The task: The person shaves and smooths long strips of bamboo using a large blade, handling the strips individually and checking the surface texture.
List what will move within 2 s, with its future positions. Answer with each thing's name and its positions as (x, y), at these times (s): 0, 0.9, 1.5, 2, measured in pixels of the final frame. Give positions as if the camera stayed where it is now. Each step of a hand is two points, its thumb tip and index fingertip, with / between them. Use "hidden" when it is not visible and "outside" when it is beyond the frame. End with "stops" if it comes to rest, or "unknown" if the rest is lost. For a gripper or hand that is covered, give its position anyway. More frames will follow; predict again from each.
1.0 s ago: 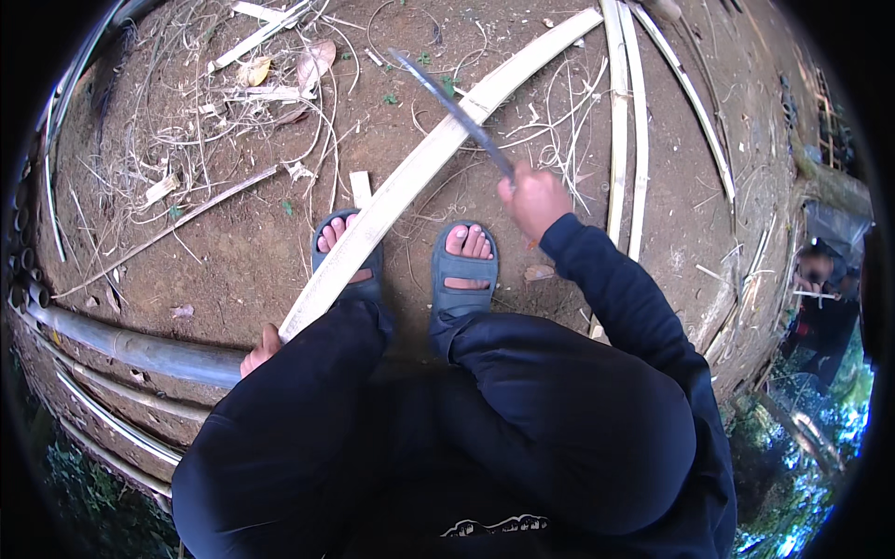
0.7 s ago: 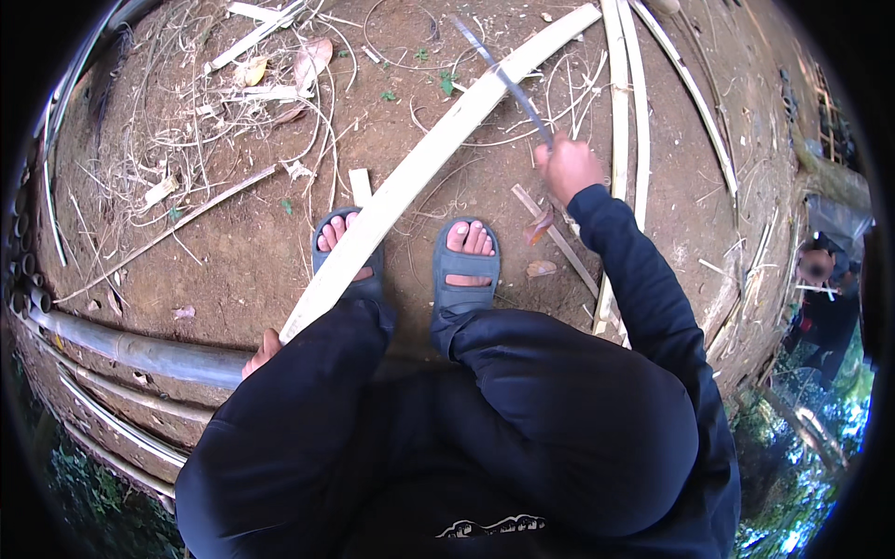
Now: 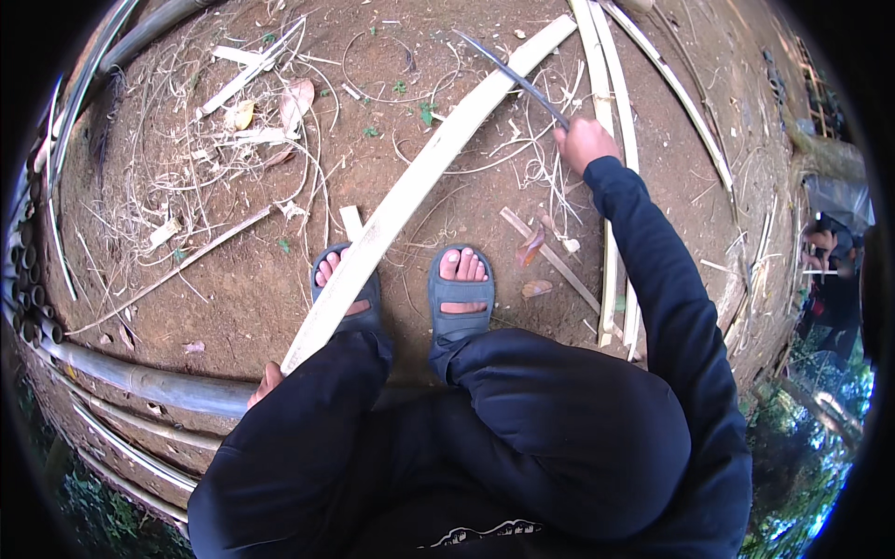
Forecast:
long pale bamboo strip: (417, 182) (423, 175) (440, 160) (406, 192)
large steel machete: (520, 81) (429, 171) (421, 174) (393, 199)
left hand: (358, 277)/(342, 255) (296, 369)/(283, 361) (381, 238)/(373, 248) (328, 305)/(337, 328)
right hand: (549, 132)/(565, 138) (479, 224)/(493, 217) (465, 234)/(472, 228) (457, 246)/(472, 234)

